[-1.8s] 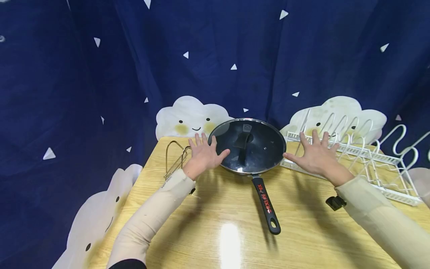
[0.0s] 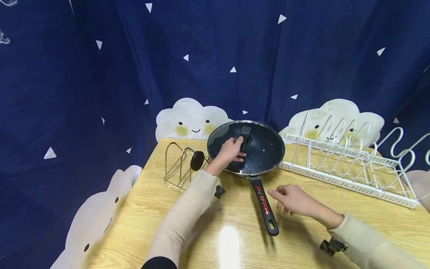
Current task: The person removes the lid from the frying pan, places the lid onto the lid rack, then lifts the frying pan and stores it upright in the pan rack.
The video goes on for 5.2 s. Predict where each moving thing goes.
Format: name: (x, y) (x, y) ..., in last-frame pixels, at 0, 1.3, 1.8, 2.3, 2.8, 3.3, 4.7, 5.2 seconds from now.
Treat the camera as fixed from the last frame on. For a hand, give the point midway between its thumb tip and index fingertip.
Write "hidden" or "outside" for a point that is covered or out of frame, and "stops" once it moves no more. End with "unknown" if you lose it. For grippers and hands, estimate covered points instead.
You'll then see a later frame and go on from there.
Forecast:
glass lid with black handle: (246, 146) (245, 147) (245, 146) (246, 147) (246, 144) (243, 136) (210, 108) (185, 103)
left hand: (244, 140) (248, 137) (250, 138) (250, 138) (250, 138) (246, 135) (221, 137) (203, 139)
right hand: (273, 197) (260, 200) (259, 201) (260, 201) (260, 201) (261, 202) (255, 176) (242, 171)

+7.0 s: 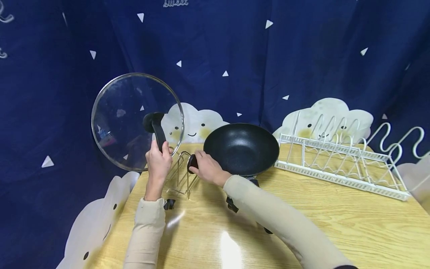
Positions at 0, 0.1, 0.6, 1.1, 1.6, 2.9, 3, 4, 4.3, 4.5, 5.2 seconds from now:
glass lid with black handle: (138, 122) (138, 123) (139, 130) (148, 138) (152, 144) (159, 148) stops
left hand: (169, 143) (169, 143) (168, 147) (171, 151) (173, 156) (177, 160) (178, 160) (177, 159) (174, 158) (172, 157) (184, 145)
right hand: (194, 158) (194, 159) (192, 160) (192, 161) (193, 161) (193, 159) (193, 159) (193, 157) (194, 157) (197, 157) (222, 151)

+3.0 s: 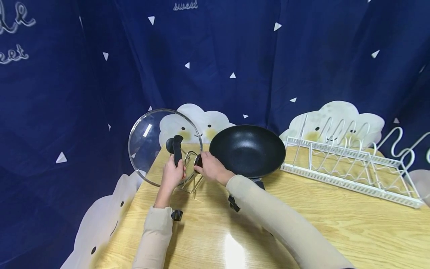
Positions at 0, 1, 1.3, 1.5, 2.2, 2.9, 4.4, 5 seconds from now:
left hand: (184, 160) (183, 158) (180, 157) (178, 156) (190, 145) (226, 169) (262, 190) (268, 186)
right hand: (199, 159) (199, 158) (200, 157) (203, 157) (228, 152) (257, 172) (267, 217) (263, 211)

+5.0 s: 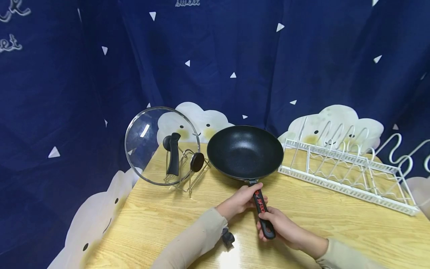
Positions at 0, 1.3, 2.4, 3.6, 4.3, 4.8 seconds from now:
black frying pan: (245, 155) (244, 154) (245, 140) (251, 119) (260, 103) (281, 94)
left hand: (265, 188) (264, 182) (267, 174) (273, 165) (285, 164) (302, 166)
right hand: (259, 213) (254, 217) (257, 214) (266, 210) (272, 206) (281, 208)

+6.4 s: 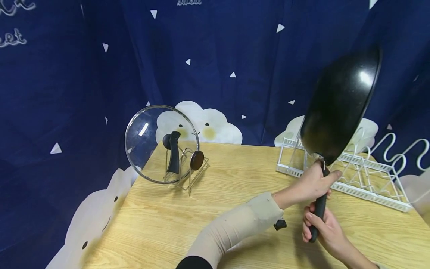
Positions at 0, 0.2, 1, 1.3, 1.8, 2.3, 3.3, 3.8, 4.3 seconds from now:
black frying pan: (339, 107) (337, 111) (335, 117) (333, 123) (330, 127) (332, 133) stops
left hand: (338, 172) (338, 173) (342, 177) (342, 180) (339, 179) (337, 180) (333, 183) (329, 186) (327, 190)
right hand: (311, 213) (312, 214) (318, 215) (320, 216) (320, 217) (318, 217) (313, 215) (308, 217) (305, 219)

